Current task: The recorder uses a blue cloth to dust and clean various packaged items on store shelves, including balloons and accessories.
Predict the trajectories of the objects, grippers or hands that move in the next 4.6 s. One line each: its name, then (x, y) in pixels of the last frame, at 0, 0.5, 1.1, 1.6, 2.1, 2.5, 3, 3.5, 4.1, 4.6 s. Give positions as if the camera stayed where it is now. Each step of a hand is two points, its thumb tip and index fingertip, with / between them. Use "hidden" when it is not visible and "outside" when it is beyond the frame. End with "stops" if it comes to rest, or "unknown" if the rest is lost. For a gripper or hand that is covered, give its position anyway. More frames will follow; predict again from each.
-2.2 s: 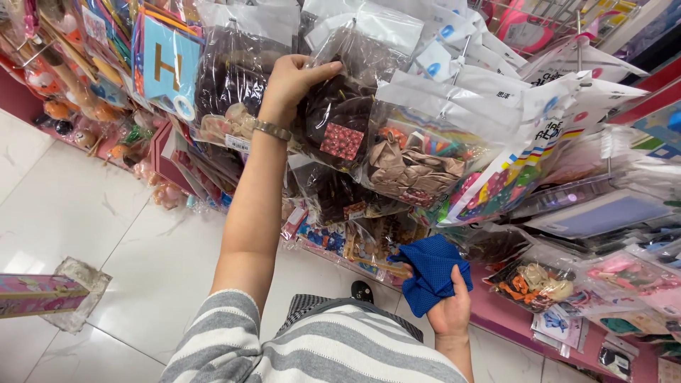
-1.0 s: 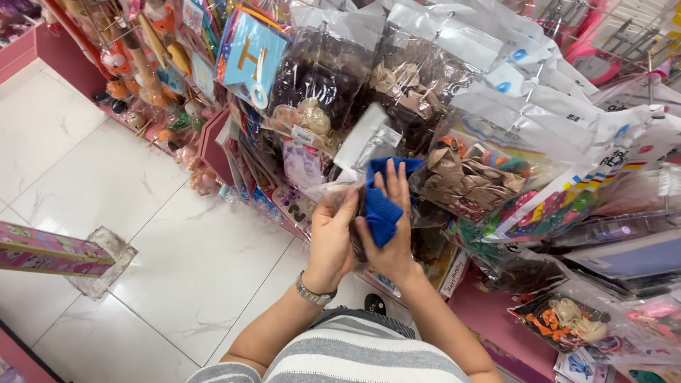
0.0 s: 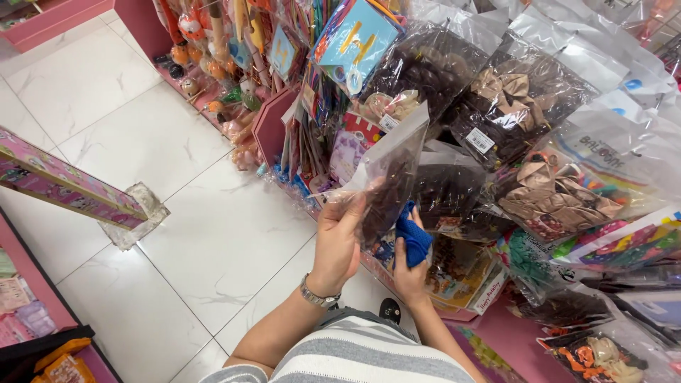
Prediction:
blue cloth: (414, 238) (420, 226) (450, 277) (469, 254) (468, 247) (458, 247) (443, 241) (434, 237) (414, 216) (374, 104)
brown balloon pack with red patterned label: (385, 181) (410, 246) (470, 184) (531, 101) (533, 103) (521, 113) (514, 121) stops
brown and cream balloon pack: (420, 72) (420, 72) (420, 72) (420, 72) (420, 72) (420, 72) (420, 72) (423, 87) (422, 59) (359, 105)
left hand: (359, 199)/(365, 193) (381, 213)/(388, 214) (438, 143)/(444, 145) (529, 52)/(524, 64) (533, 61)/(523, 73) (526, 76)/(507, 71) (418, 62)/(393, 42) (416, 64)/(390, 71) (399, 36)/(408, 36) (345, 99)/(353, 88)
right hand: (407, 237)/(413, 219) (440, 228)/(412, 212) (475, 261)/(458, 246) (493, 251)/(478, 239) (491, 241)/(475, 230) (479, 239)/(462, 231) (461, 232)/(444, 226) (450, 228)/(433, 225) (429, 205)/(412, 201) (360, 121)/(372, 86)

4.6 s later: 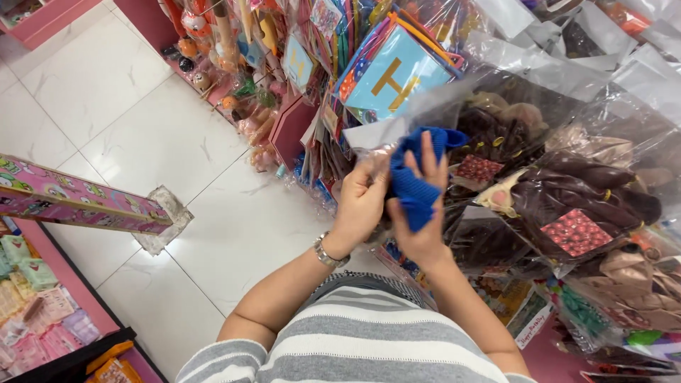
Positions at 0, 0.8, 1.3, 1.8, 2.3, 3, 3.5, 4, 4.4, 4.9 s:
blue cloth: (419, 179) (386, 179) (411, 200) (434, 272) (452, 251) (449, 245) (427, 247) (417, 241) (406, 232) (399, 96)
brown and cream balloon pack: (396, 160) (332, 184) (374, 188) (459, 170) (491, 147) (500, 130) (496, 134) stops
balloon pack with blue H banner: (399, 69) (399, 69) (399, 69) (399, 69) (399, 69) (399, 69) (399, 69) (432, 73) (424, 63) (369, 93)
left hand: (382, 162)/(391, 145) (328, 157)/(343, 157) (365, 152)/(379, 153) (451, 127)/(466, 132) (483, 104)/(493, 104) (485, 110)/(479, 91) (412, 47)/(394, 27) (436, 56)/(434, 56) (415, 40)/(421, 46) (345, 108)/(353, 104)
right hand: (401, 195)/(418, 159) (407, 190)/(384, 174) (425, 205)/(400, 185) (467, 252)/(449, 231) (490, 247)/(473, 222) (476, 238)/(461, 224) (440, 240)/(431, 235) (429, 234)/(421, 231) (414, 225)/(405, 221) (376, 124)/(386, 86)

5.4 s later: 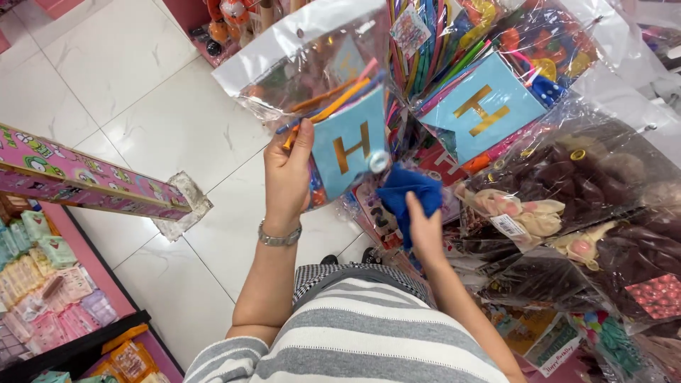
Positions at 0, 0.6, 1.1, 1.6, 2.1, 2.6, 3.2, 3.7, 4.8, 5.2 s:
blue cloth: (411, 200) (439, 217) (463, 231) (468, 227) (465, 225) (462, 226) (433, 236) (395, 201) (378, 175) (400, 67)
balloon pack with blue H banner: (332, 112) (412, 167) (478, 117) (513, 93) (504, 95) (501, 98) (506, 112) stops
pink and cream balloon pack: outside outside outside outside outside outside outside outside outside (343, 50)
left hand: (309, 126)/(319, 122) (378, 136)/(386, 136) (471, 73)/(474, 75) (525, 39)/(519, 50) (519, 42)/(512, 53) (510, 54)/(496, 56) (412, 45)/(400, 34) outside outside (335, 32)/(357, 45)
right hand: (410, 193)/(407, 179) (424, 201)/(404, 194) (474, 226)/(463, 214) (483, 224)/(471, 212) (480, 222)/(468, 209) (476, 223)/(465, 212) (442, 228)/(431, 224) (403, 194)/(396, 191) (388, 171)/(387, 163) (377, 71)/(400, 46)

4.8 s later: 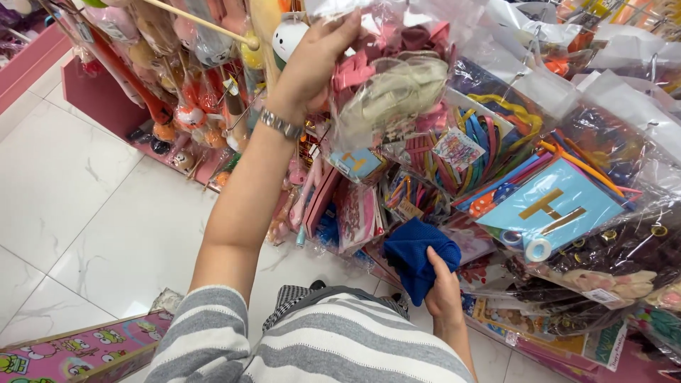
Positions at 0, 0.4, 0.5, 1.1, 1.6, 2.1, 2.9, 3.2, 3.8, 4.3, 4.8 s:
blue cloth: (420, 256) (441, 176) (385, 182) (427, 204) (431, 241) (443, 284) (484, 254) (483, 249) (453, 256) (424, 261) (389, 256)
pink and cream balloon pack: (392, 77) (378, 178) (365, 168) (347, 203) (378, 218) (429, 210) (478, 128) (477, 131) (476, 132) (457, 174) (457, 174)
left hand: (354, 25)/(372, 30) (359, 161)/(376, 158) (357, 165)/(371, 151) (310, 170)/(335, 174) (348, 165)/(364, 176) (400, 153)/(408, 157) (479, 66)/(464, 88) (478, 71)/(461, 93) (503, 122)/(519, 70) (512, 153)/(509, 106) (461, 214)/(466, 174)
right hand: (431, 250)/(422, 240) (417, 186)/(431, 154) (370, 194)/(387, 157) (430, 195)/(419, 181) (431, 228)/(408, 216) (455, 253)/(437, 239) (514, 253)/(495, 234) (511, 247)/(493, 228) (475, 244)/(458, 234) (436, 248)/(420, 242) (410, 233)/(395, 232)

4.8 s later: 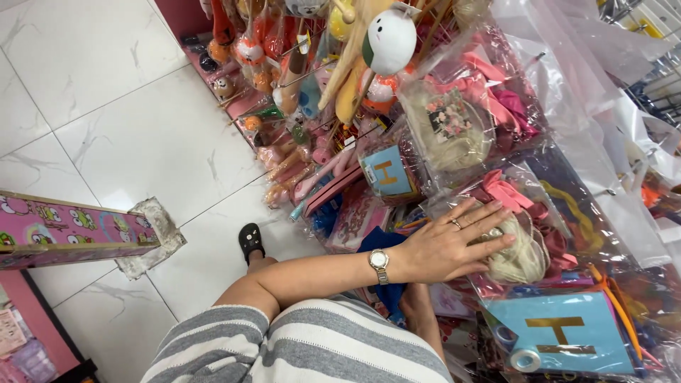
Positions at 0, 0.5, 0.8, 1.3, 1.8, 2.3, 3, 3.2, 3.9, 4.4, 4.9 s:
blue cloth: (383, 266) (328, 243) (321, 195) (333, 203) (354, 185) (350, 91) (335, 109) (296, 127) (312, 174) (315, 173) (335, 169)
white rice-ball plush on wooden stick: (389, 41) (389, 41) (389, 41) (402, 47) (387, 46) (336, 32) outside (286, 19) (350, 42) (356, 34) (367, 31)
left hand: (485, 267)/(513, 234) (377, 190)/(387, 171) (346, 87)/(349, 66) (427, 8)/(434, 1) (405, 15)/(410, 22) (345, 35)/(352, 46) outside outside (391, 5)/(397, 7) (407, 6)/(412, 6) (426, 9)/(429, 5)
right hand: (413, 256)/(399, 247) (353, 215)/(341, 207) (336, 187)/(328, 181) (354, 198)/(348, 190) (371, 180)/(365, 171) (341, 90)/(375, 72) (335, 95)/(336, 85) (297, 115)/(309, 108) (307, 169)/(312, 171) (314, 165)/(321, 159) (336, 165)/(343, 158)

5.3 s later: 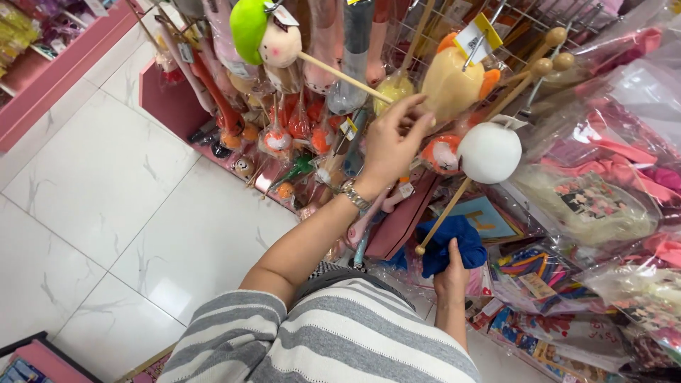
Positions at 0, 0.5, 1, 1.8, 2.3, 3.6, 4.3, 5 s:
blue cloth: (451, 244) (465, 249) (437, 248) (343, 214) (391, 155) (444, 210) (423, 206) (466, 132)
green-haired plush on wooden stick: (266, 32) (277, 42) (243, 49) (259, 124) (337, 140) (350, 141) (383, 125) (433, 48)
left hand: (429, 118)/(423, 96) (306, 65)/(316, 55) (279, 81)/(278, 72) (292, 176)/(279, 158) (323, 184)/(304, 155) (350, 191)/(351, 179) (369, 175)/(372, 154) (414, 102)/(410, 79)
right hand: (452, 240)/(454, 229) (470, 245)/(466, 237) (442, 240)/(440, 229) (329, 218)/(329, 190) (368, 166)/(386, 127) (467, 197)/(450, 186) (430, 189)/(424, 175) (501, 103)/(475, 83)

